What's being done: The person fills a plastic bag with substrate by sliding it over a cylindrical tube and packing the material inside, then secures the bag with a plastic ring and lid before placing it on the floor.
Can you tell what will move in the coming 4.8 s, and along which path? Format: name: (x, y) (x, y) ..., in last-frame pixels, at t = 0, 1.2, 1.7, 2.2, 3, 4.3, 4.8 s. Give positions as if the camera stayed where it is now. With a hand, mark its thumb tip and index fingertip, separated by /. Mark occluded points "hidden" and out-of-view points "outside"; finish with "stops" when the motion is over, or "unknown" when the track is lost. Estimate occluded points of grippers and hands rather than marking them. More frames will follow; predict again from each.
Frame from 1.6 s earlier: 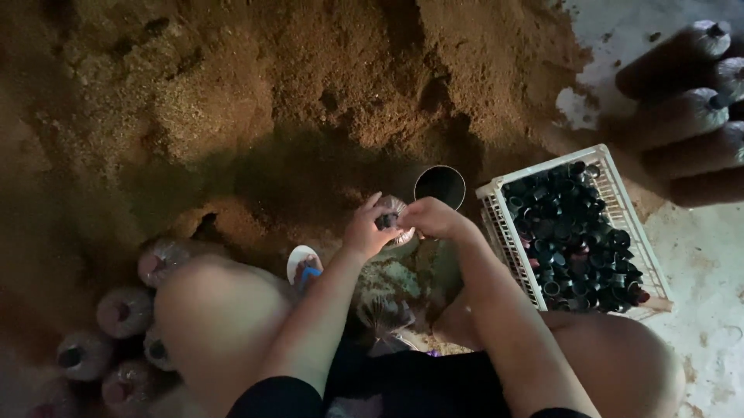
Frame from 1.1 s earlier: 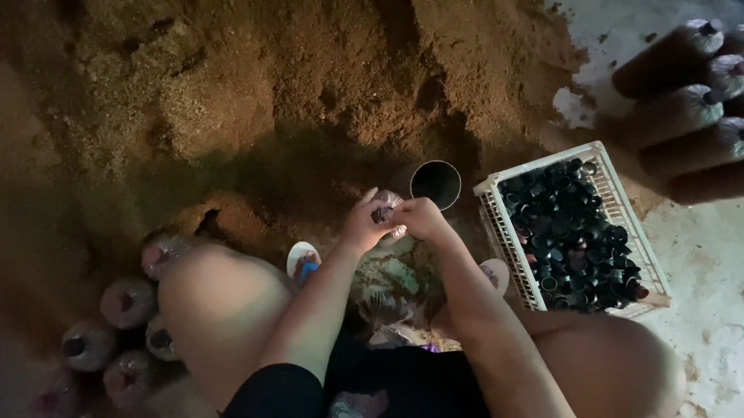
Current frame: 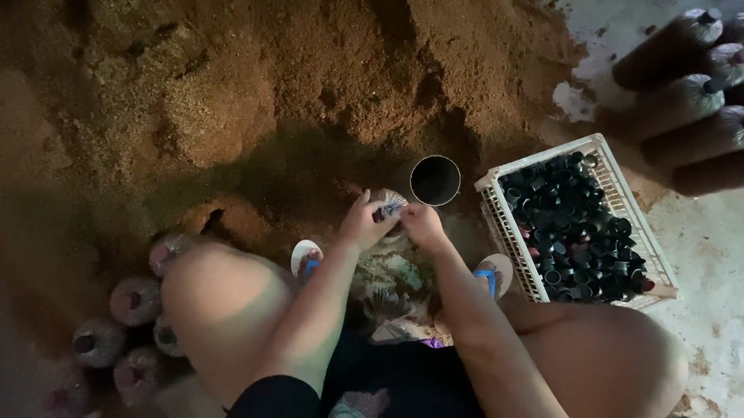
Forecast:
left hand: (397, 215)/(387, 204) (388, 222)/(393, 203) (395, 210)/(387, 203) (380, 214)/(381, 215) (382, 216)/(375, 218) (380, 201)/(379, 203) (379, 205)/(377, 200)
right hand: (402, 216)/(400, 221) (407, 206)/(401, 208) (401, 205)/(398, 211) (401, 201)/(399, 204) (402, 206)/(395, 202) (387, 219)/(390, 204) (383, 220)/(390, 205)

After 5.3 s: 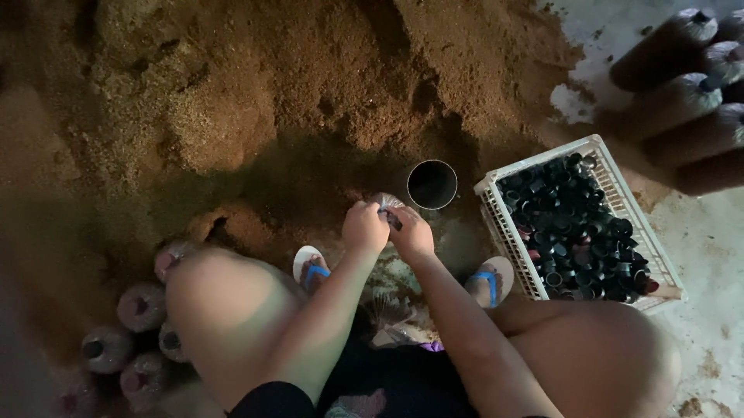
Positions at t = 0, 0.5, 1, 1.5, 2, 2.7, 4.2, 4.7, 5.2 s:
left hand: (384, 216)/(377, 217) (384, 214)/(376, 213) (384, 207)/(383, 208) (382, 206)/(383, 208) (381, 207)/(381, 207) (381, 208)/(382, 213) (395, 199)/(393, 210) (390, 205)/(382, 209) (379, 203)/(380, 205)

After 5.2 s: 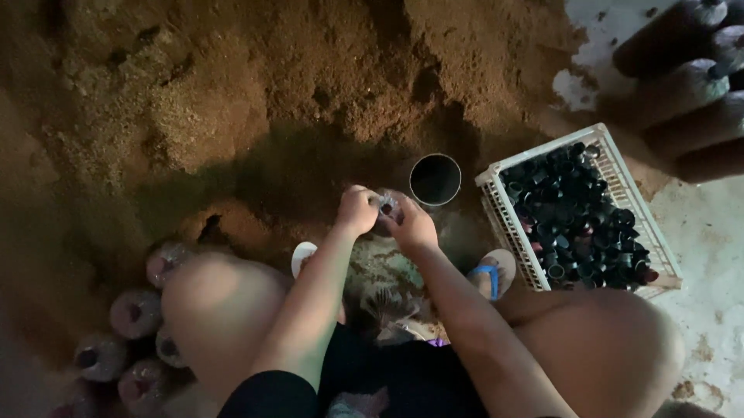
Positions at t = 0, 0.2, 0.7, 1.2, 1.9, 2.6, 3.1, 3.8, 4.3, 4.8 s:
left hand: (376, 201)/(377, 202) (377, 202)/(375, 202) (388, 215)/(386, 199) (392, 216)/(389, 202) (384, 219)/(370, 197) (390, 219)/(387, 196) (391, 222)/(387, 197) (400, 228)/(375, 194) (387, 207)/(367, 202) (391, 202)/(365, 192)
right hand: (383, 222)/(393, 209) (384, 222)/(386, 201) (388, 223)/(389, 206) (394, 234)/(392, 204) (379, 209)/(375, 208) (390, 213)/(392, 200) (390, 217)/(389, 206) (384, 215)/(389, 210) (395, 211)/(406, 198) (391, 203)/(405, 188)

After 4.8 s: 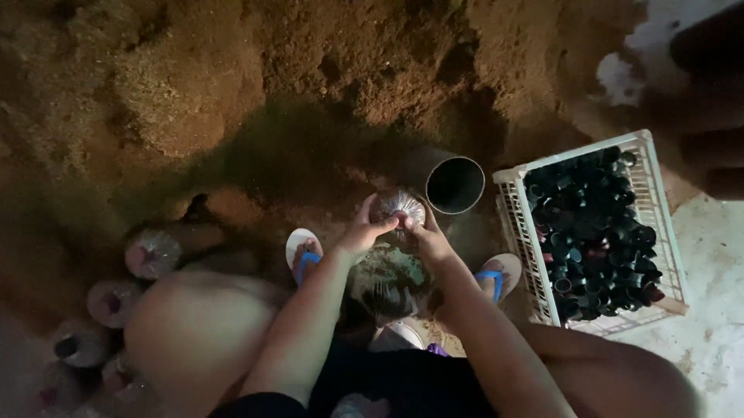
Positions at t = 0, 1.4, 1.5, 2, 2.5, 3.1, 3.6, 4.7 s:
substrate-filled clear plastic bag: (400, 216) (392, 209) (387, 207) (142, 277) outside outside outside outside
plastic ring with red lid: (400, 217) hidden hidden (100, 248) outside outside outside outside
left hand: (405, 220)/(377, 197) (394, 207)/(368, 193) (396, 202)/(376, 191) outside/(79, 276) outside outside outside outside
right hand: (404, 218)/(421, 198) (400, 213)/(407, 200) (392, 203)/(401, 186) (76, 276)/(170, 212) outside outside outside outside

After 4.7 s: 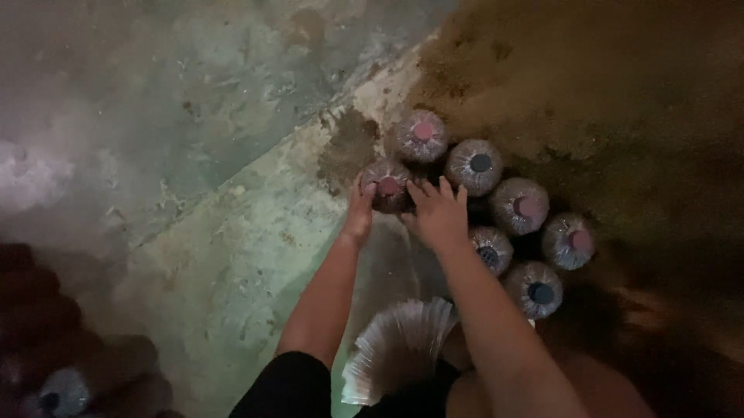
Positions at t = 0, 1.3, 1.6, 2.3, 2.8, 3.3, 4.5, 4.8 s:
substrate-filled clear plastic bag: (386, 187) (385, 191) (413, 207) stops
plastic ring with red lid: (388, 187) (383, 184) (409, 200) stops
left hand: (378, 174)/(366, 168) (378, 179)/(369, 181) (521, 229)/(492, 205) outside outside outside outside outside
right hand: (406, 213)/(412, 182) (435, 231)/(435, 200) (527, 252)/(533, 258) outside outside outside outside outside

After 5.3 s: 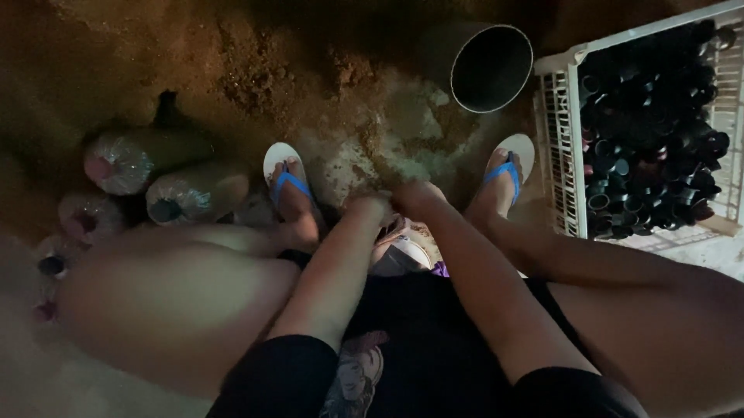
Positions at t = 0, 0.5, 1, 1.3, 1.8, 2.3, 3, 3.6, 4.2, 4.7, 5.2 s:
empty flat plastic bag: hidden hidden hidden (414, 194) (427, 190) (440, 175) (431, 116) (450, 210) (480, 100) (454, 27) (354, 70)
left hand: (403, 209)/(389, 203) (399, 210)/(382, 213) (406, 204)/(390, 217) (394, 213)/(384, 220) (403, 215)/(386, 219) (398, 222)/(384, 220) (436, 139)/(429, 112) (423, 193)/(367, 232) (482, 92)/(473, 64) outside (285, 31)/outside
right hand: (398, 200)/(407, 201) (406, 196)/(404, 199) (413, 189)/(408, 187) (428, 183)/(423, 175) (437, 179)/(434, 159) (458, 170)/(458, 179) (449, 125)/(456, 115) (482, 171)/(479, 129) (504, 92)/(495, 65) outside outside

